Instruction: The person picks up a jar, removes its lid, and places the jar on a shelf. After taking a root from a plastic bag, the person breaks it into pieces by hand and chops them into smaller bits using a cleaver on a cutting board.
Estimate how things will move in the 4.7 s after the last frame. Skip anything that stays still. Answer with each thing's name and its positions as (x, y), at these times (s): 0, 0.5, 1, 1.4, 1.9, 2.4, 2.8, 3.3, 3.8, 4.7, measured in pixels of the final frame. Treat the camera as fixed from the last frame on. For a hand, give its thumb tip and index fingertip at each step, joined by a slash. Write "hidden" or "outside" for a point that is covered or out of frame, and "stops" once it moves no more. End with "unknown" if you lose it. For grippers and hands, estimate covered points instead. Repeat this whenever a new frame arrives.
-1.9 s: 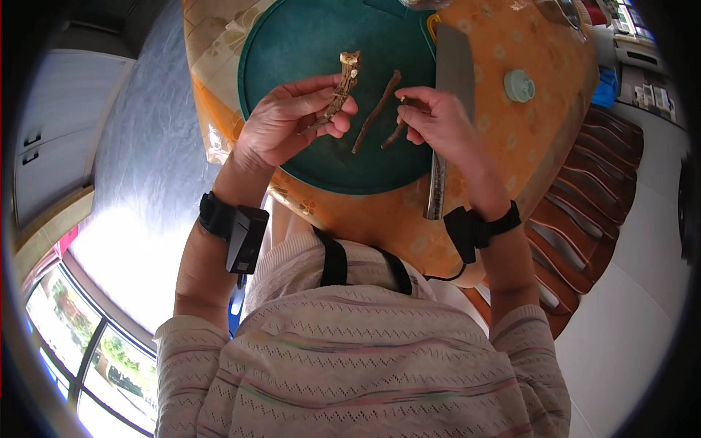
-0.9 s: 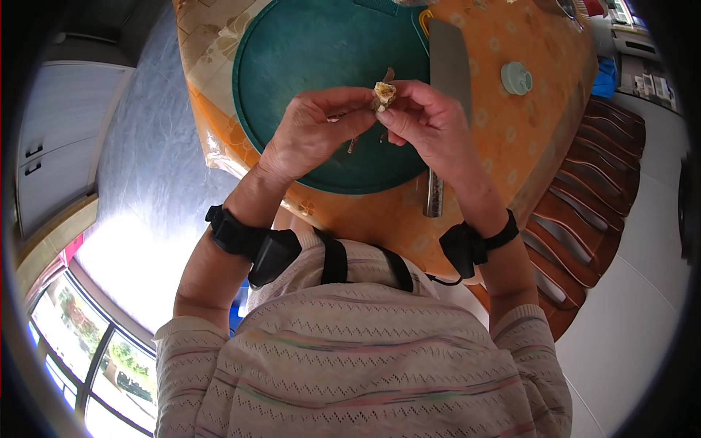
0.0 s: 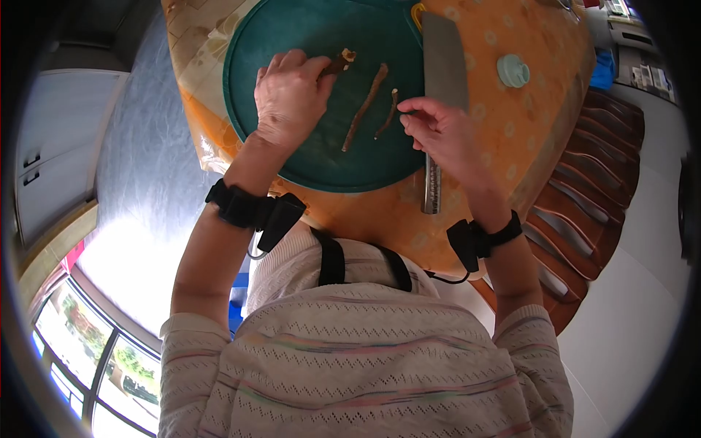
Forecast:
thick knobbly root piece: (331, 67) (320, 73) (337, 59) (349, 54) (352, 45) (326, 22) stops
long thin root piece: (365, 106) (379, 90) (365, 104) (365, 104) (365, 104) (348, 40) (318, 49) stops
short thin root piece: (390, 115) (390, 115) (390, 115) (390, 115) (390, 115) (390, 115) (371, 120) (347, 126) (354, 119) (355, 112)
steel cleaver: (445, 70) (445, 70) (445, 70) (445, 70) (445, 70) (471, 88) (441, 96) (423, 93) (388, 106) (353, 121)
left hand: (327, 77)/(326, 63) (368, 108)/(364, 100) (326, 67)/(332, 56) (336, 58)/(344, 47) (341, 50)/(350, 40) (348, 61)/(351, 52) (353, 124)/(358, 117) (255, 90)/(258, 71) (338, 127)/(344, 120) (339, 125)/(351, 120)
right hand: (403, 118)/(400, 110) (403, 114)/(401, 109) (411, 122)/(409, 116) (419, 130)/(418, 121) (423, 153)/(442, 112) (471, 160)/(481, 131) (461, 170)/(454, 155) (453, 172)/(445, 154) (434, 195)/(428, 171) (412, 193)/(409, 178)

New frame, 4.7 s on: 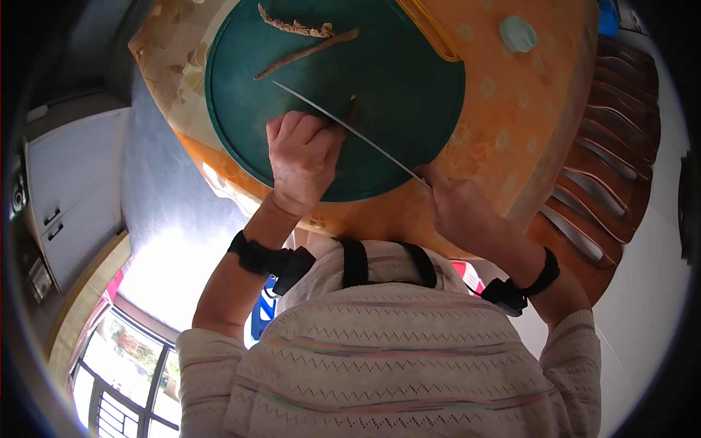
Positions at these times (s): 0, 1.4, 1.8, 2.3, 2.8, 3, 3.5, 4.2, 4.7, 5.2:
short thin root piece: (348, 118) (344, 124) (321, 105) (307, 99) (307, 99) (307, 99) (307, 99) (320, 142) (324, 141) (328, 141)
steel cleaver: (348, 128) (373, 107) (409, 98) (401, 122) (359, 153) (327, 167) (415, 109) (372, 130) (348, 137) (351, 137)
left hand: (334, 136)/(344, 130) (332, 137)/(337, 128) (313, 116)/(318, 106) (340, 129)/(358, 133) (304, 184)/(321, 172) (275, 204)/(290, 190) (297, 162)/(298, 153) (308, 147)/(316, 135) (308, 142)/(313, 134) (312, 141)/(315, 135)
right hand: (425, 193)/(419, 176) (435, 175)/(431, 167) (456, 169)/(460, 185) (456, 186)/(451, 198) (433, 206)/(430, 216) (408, 217)/(404, 225) (460, 188)/(467, 196) (445, 188)/(446, 181) (430, 191)/(430, 183) (433, 195)/(432, 185)

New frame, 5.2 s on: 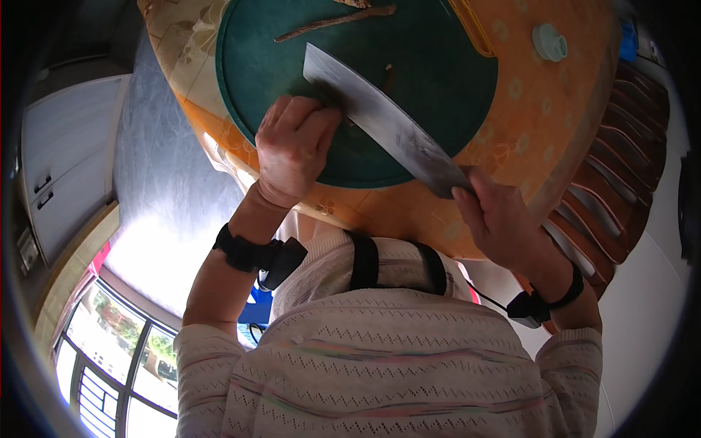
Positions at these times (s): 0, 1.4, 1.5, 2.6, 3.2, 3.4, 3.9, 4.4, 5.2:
short thin root piece: (347, 120) hidden hidden (342, 119) (337, 119) (334, 118) (337, 106) (338, 118) (338, 115)
steel cleaver: (379, 118) (372, 143) (371, 144) (378, 120) (379, 119) (386, 113) (388, 110) (383, 109) (380, 116)
left hand: (328, 118)/(334, 111) (395, 37)/(414, 19) (400, 48)/(412, 24) (321, 114)/(329, 106) (316, 122)/(322, 115) (316, 115)/(323, 108) (312, 108)/(321, 96) (318, 114)/(325, 104) (317, 110)/(322, 102)
right hand: (458, 193)/(457, 183) (445, 213)/(448, 201) (449, 216)/(448, 197) (446, 186)/(453, 180) (450, 189)/(458, 182) (456, 186)/(458, 172) (459, 187)/(461, 171) (455, 183)/(456, 166) (452, 186)/(457, 176)

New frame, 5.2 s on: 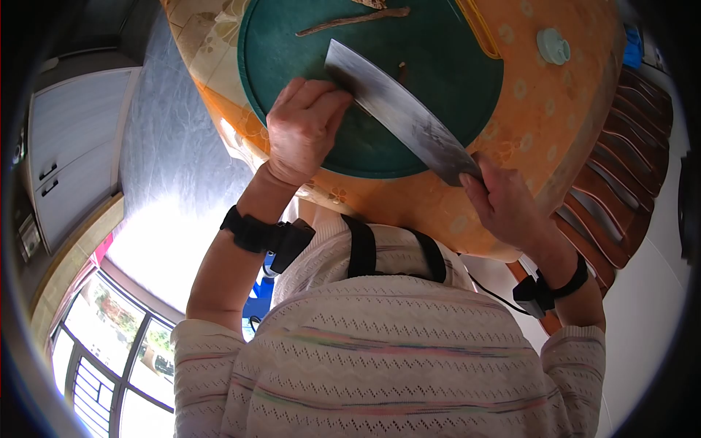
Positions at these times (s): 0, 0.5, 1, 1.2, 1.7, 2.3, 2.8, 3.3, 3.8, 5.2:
steel cleaver: (399, 111) (398, 111) (399, 111) (397, 111) (394, 112) (390, 126) (393, 114) (403, 105) (399, 113) (389, 117)
left hand: (339, 102)/(345, 94) (338, 100)/(344, 92) (339, 102)/(344, 94) (337, 102)/(343, 95) (324, 9)/outside (382, 24)/(401, 11) (318, 85)/(322, 69) (340, 103)/(346, 95) unknown
right hand: (465, 179)/(470, 169) (468, 177)/(473, 169) (467, 177)/(473, 168) (467, 176)/(472, 165) (465, 176)/(474, 174) (460, 188)/(461, 176) (461, 180)/(466, 174) (469, 179)/(474, 172) (466, 186)/(475, 185) (451, 189)/(459, 183)

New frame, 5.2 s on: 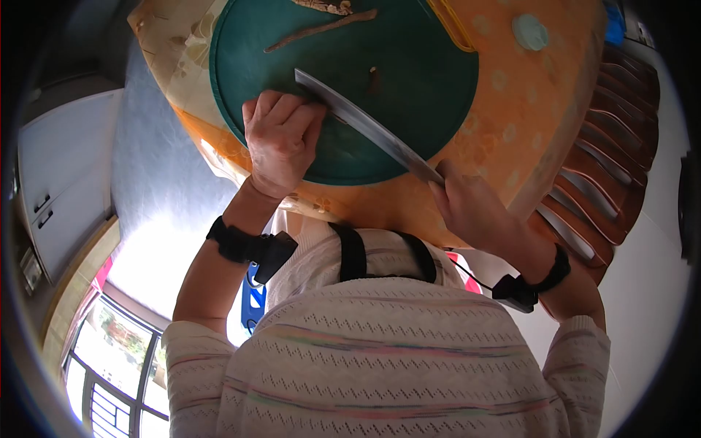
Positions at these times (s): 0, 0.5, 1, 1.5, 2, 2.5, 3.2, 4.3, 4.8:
short thin root piece: (336, 116) (337, 120) (335, 121) (347, 110) (348, 114) (339, 116) (320, 112) (322, 126) hidden
steel cleaver: (365, 123) (375, 119) (398, 100) (365, 148) (365, 161) (383, 178) (392, 125) (369, 129) (376, 133)
left hand: (315, 115)/(321, 109) (313, 114)/(319, 108) (316, 116)/(321, 110) (249, 115)/(250, 104) (334, 118)/(335, 113) (320, 110)/(326, 100) (299, 118)/(297, 117) (300, 128)/(308, 119) (308, 130)/(314, 124)
right hand: (433, 189)/(441, 182) (441, 177)/(450, 171) (463, 171)/(468, 165) (457, 199)/(458, 181) (450, 203)/(450, 178) (468, 214)/(466, 193) (456, 206)/(456, 192) (446, 194)/(443, 183) (449, 194)/(451, 189)

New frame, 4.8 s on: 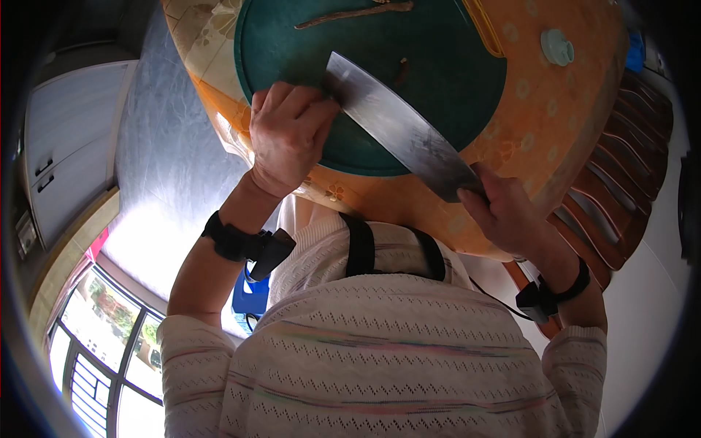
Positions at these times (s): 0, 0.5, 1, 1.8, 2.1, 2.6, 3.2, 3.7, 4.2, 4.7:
short thin root piece: hidden hidden hidden (348, 104) (355, 104) (361, 99) (354, 94) (353, 124) (346, 127) hidden
steel cleaver: (396, 123) (391, 126) (392, 122) (401, 107) (428, 103) (433, 104) (421, 105) (414, 120) (393, 131) (388, 127)
left hand: (327, 112)/(334, 105) (322, 117)/(329, 109) (322, 119)/(329, 110) (320, 105)/(325, 99) (329, 96)/(343, 88) (347, 105)/(352, 96) (338, 94)/(344, 88) (332, 128)/(348, 121) (328, 133)/(336, 124) (327, 138)/(333, 128)
right hand: (465, 194)/(467, 190) (459, 195)/(467, 195) (459, 190)/(469, 189) (460, 189)/(464, 187) (475, 185)/(479, 180) (480, 185)/(486, 186) (472, 183)/(479, 182) (478, 191)/(484, 190) (470, 187)/(479, 186) (470, 176)/(482, 173)

